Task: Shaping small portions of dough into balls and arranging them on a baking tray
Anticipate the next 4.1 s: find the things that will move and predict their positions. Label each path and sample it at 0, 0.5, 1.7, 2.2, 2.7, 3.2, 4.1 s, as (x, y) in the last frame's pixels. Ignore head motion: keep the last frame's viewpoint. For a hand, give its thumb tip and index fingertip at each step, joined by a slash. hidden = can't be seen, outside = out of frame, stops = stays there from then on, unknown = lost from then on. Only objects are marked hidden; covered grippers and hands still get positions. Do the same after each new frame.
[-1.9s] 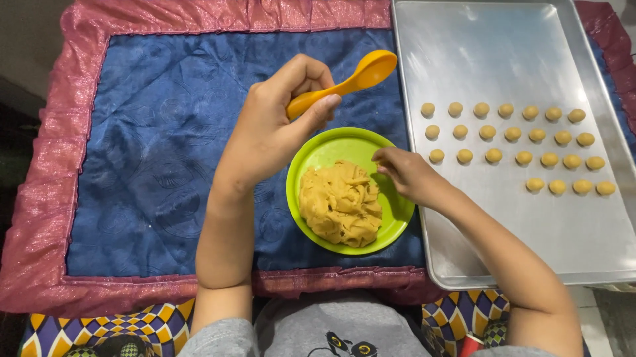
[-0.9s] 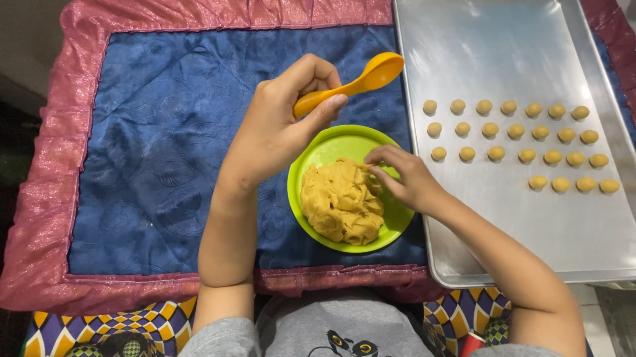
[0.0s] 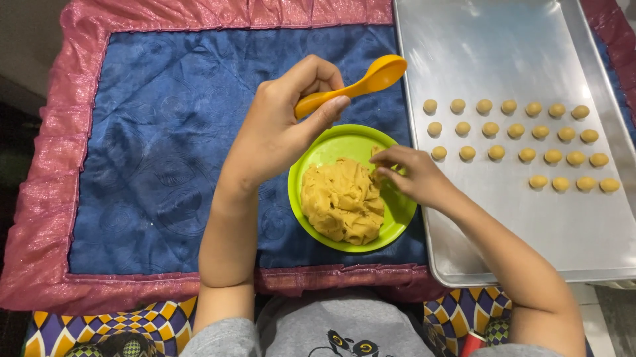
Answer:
orange plastic measuring spoon: (355, 88) (355, 88) (365, 97) (367, 98) (370, 102) stops
small yellow dough portion: (379, 155) (379, 155) (378, 157) (388, 153) (383, 166) (392, 154) hidden
left hand: (349, 105)/(341, 95) (348, 103)/(343, 93) (359, 109)/(353, 102) (359, 111)/(353, 103) (361, 117)/(357, 106) stops
right hand: (380, 173)/(373, 162) (366, 185)/(357, 174) (380, 166)/(372, 145) (391, 165)/(382, 145) (402, 173)/(375, 166) (390, 160)/(381, 150) (397, 171)/(377, 159)

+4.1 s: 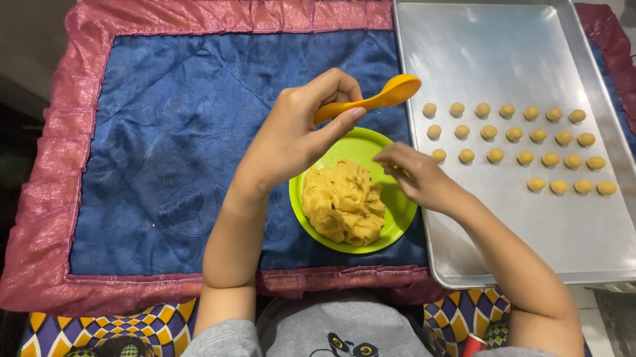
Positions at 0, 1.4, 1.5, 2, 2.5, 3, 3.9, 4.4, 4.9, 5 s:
orange plastic measuring spoon: (370, 102) (366, 100) (362, 100) (363, 109) (383, 120) (411, 134) (403, 137) (399, 142) (405, 137) (406, 136)
small yellow dough portion: hidden (395, 157) (398, 154) (441, 92) (413, 100) (423, 113) (415, 125) (416, 127) (426, 117) (425, 118)
left hand: (362, 114)/(359, 107) (360, 111)/(367, 92) (360, 112)/(366, 92) (356, 114)/(369, 102) (372, 122)/(388, 110) (387, 137)/(408, 118) (383, 136)/(403, 124) (383, 139)/(399, 127) (386, 134)/(404, 121) (386, 135)/(406, 122)
right hand: (396, 174)/(377, 162) (390, 175)/(377, 136) (393, 167)/(384, 130) (429, 109)/(434, 65) (415, 97)/(420, 73) (419, 119)/(406, 101) (424, 138)/(408, 86) (447, 92)/(413, 108) (405, 125)/(405, 97) (401, 122)/(403, 98)

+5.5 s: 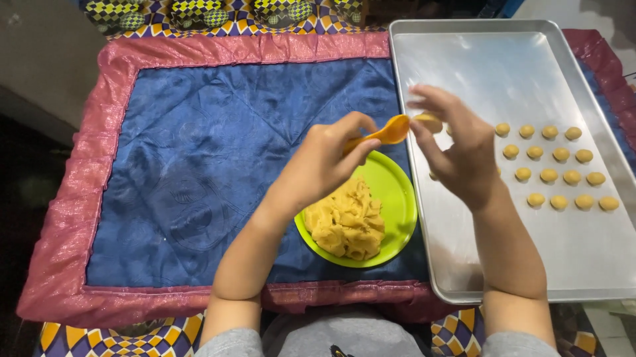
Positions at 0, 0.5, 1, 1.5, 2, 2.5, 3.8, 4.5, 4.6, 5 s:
orange plastic measuring spoon: (378, 136) (346, 206) stops
small yellow dough portion: (427, 123) (419, 137) (392, 149) (394, 159) (396, 169) (398, 180) hidden (376, 199) hidden hidden
left hand: (374, 147)/(382, 131) (387, 174)/(379, 144) (340, 120)/(380, 74) (359, 143)/(393, 105) (407, 183)/(419, 137) (388, 147)/(419, 126) (419, 190)/(425, 147) (371, 138)/(403, 109) (387, 166)/(415, 128) (388, 165)/(438, 155)
right hand: (415, 115)/(417, 85) (423, 137)/(406, 131) (397, 152)/(385, 138) (361, 158)/(359, 143) (354, 217)/(350, 142) (389, 207)/(403, 109) (372, 211)/(356, 147) (350, 309)/(316, 268) (364, 278)/(331, 230) (354, 298)/(311, 264)

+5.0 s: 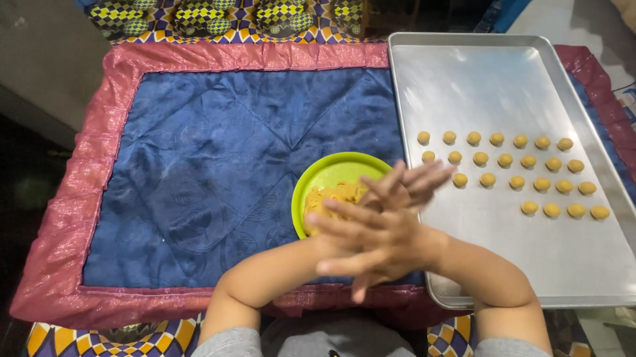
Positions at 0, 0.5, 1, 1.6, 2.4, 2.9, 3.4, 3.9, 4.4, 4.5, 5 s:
left hand: (389, 172)/(437, 163) (397, 180)/(413, 136) (408, 245)/(438, 178) (366, 151)/(412, 132) (429, 219)/(440, 168) (405, 177)/(425, 160) (363, 147)/(410, 132) (374, 156)/(416, 135) (386, 177)/(415, 147) (392, 185)/(419, 151) (416, 206)/(436, 163)
right hand: (354, 303)/(313, 268) (358, 278)/(321, 232) (371, 255)/(341, 201) (364, 248)/(342, 174) (380, 234)/(360, 159) (370, 224)/(355, 152) (353, 285)/(314, 223) (361, 234)/(338, 165) (357, 241)/(336, 175) (350, 270)/(317, 206) (352, 239)/(336, 169)

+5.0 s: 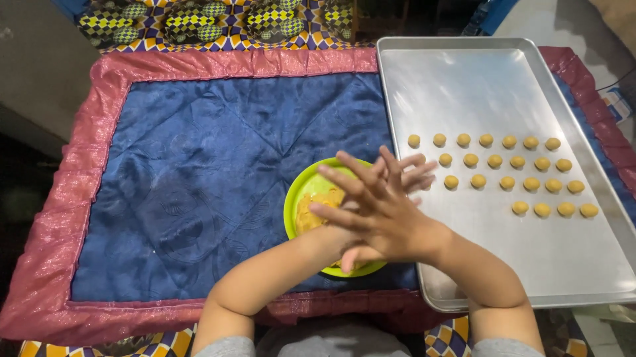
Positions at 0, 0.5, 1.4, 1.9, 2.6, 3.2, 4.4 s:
small yellow dough portion: hidden hidden hidden hidden hidden (361, 183) (383, 195)
left hand: (409, 209)/(427, 165) (402, 239)/(427, 168) (360, 157)/(404, 140) (415, 214)/(404, 151) (414, 213)/(405, 156) (356, 143)/(393, 144) (380, 211)/(403, 152)
right hand: (345, 244)/(327, 174) (344, 274)/(310, 208) (352, 274)/(313, 209) (350, 250)/(326, 176) (346, 246)/(319, 177) (347, 194)/(342, 154) (365, 195)/(370, 175)

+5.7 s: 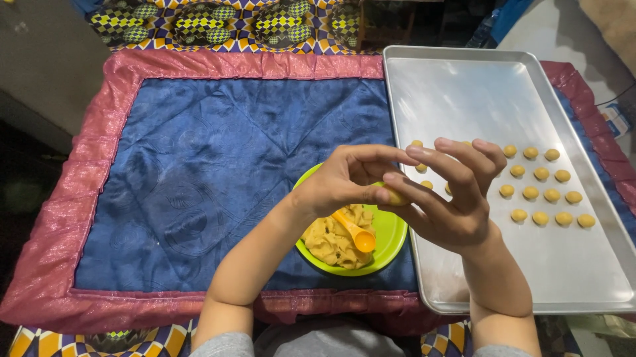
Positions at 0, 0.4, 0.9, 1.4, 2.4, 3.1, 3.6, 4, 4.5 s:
small yellow dough portion: (392, 195) (390, 194) (390, 195) (393, 191) (393, 193) (394, 190) (404, 200) (565, 171) (501, 210)
left hand: (388, 201)/(411, 163) (382, 207)/(415, 151) (384, 198)/(415, 154) (379, 182)/(415, 151) (384, 210)/(414, 157) (384, 198)/(416, 154) (396, 212)/(418, 157) (406, 221)/(437, 159) (410, 216)/(437, 180)
right hand: (373, 189)/(384, 177) (375, 185)/(383, 175) (370, 187)/(379, 175) (377, 181)/(387, 172) (379, 179)/(385, 171) (379, 179)/(387, 174) (400, 217)/(396, 193) (546, 187)/(554, 163) (500, 215)/(503, 206)

